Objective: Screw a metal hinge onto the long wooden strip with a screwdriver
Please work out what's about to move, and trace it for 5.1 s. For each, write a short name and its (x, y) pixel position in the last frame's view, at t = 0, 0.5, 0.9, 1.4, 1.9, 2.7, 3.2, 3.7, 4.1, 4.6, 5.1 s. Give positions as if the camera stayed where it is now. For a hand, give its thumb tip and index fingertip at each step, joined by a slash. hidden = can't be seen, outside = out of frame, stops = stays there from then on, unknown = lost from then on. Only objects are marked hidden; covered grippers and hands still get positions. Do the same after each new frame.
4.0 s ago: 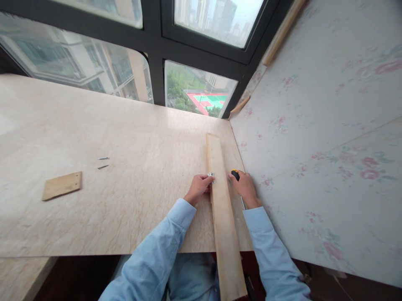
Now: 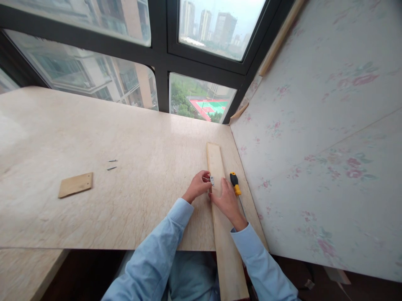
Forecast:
small wooden plate: (75, 185) (75, 185) (75, 185) (75, 185) (75, 185) (79, 183) (177, 179) (198, 178) (201, 179) stops
left hand: (210, 186)/(211, 175) (207, 180)/(209, 171) (206, 176)/(206, 169) (187, 179)/(188, 173) (102, 185)/(101, 170) (94, 189)/(86, 168) (180, 187)/(177, 170) (201, 186)/(197, 169) (205, 186)/(200, 171) stops
right hand: (211, 193)/(220, 177) (210, 188)/(216, 174) (209, 184)/(208, 173) (209, 185)/(209, 176) (210, 185)/(210, 177) (210, 185)/(211, 177) (208, 184)/(209, 176) (208, 186)/(209, 176) (207, 187)/(209, 176) (207, 187)/(208, 175) (205, 192)/(207, 173)

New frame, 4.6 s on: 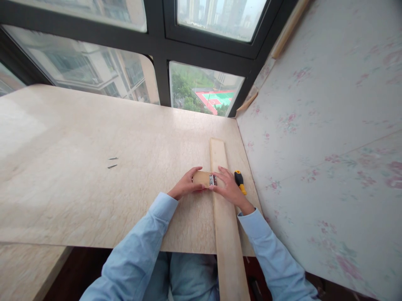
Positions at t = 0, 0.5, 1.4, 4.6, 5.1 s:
dark screw: (112, 166) (112, 166) (112, 166) (171, 159) (212, 170)
right hand: (210, 186)/(211, 173) (207, 191)/(209, 171) (208, 191)/(208, 173) (171, 162)/(169, 156) (214, 172)/(211, 171)

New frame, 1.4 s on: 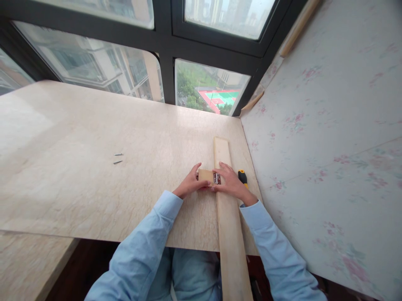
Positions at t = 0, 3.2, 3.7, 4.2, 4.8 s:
dark screw: (117, 162) (176, 156) (216, 169) (214, 173) (214, 174)
right hand: (211, 189)/(211, 171) (176, 159)/(174, 153) (218, 170)/(215, 169) (217, 173)/(211, 174) (215, 174)/(215, 177)

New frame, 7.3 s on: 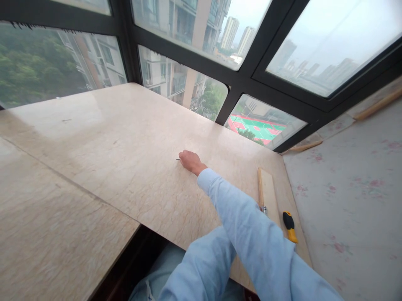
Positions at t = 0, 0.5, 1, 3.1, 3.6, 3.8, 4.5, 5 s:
yellow and black screwdriver: (291, 231) (291, 231) (291, 231) (291, 231) (291, 231) (291, 231) (297, 229) (339, 214)
dark screw: (178, 159) (193, 164) (277, 202) (267, 214) (266, 213) hidden hidden hidden
right hand: (182, 159)/(181, 160) (196, 165)/(194, 167) (276, 200)/(272, 198) (265, 214)/(260, 211) (265, 214)/(262, 213) (268, 217)/(268, 217) (294, 227)/(292, 229) (323, 216)/(325, 207)

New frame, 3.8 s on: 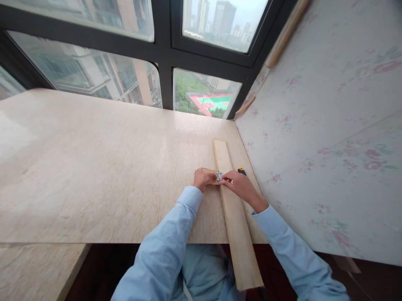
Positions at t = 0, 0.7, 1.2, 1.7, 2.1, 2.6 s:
yellow and black screwdriver: (242, 171) (247, 180) (258, 157) (240, 157) (238, 157) (232, 155)
right hand: (222, 181)/(222, 181) (244, 180)/(244, 182) (247, 163)/(249, 154) (233, 163)/(233, 156) (231, 162)/(233, 156) (222, 163)/(228, 159)

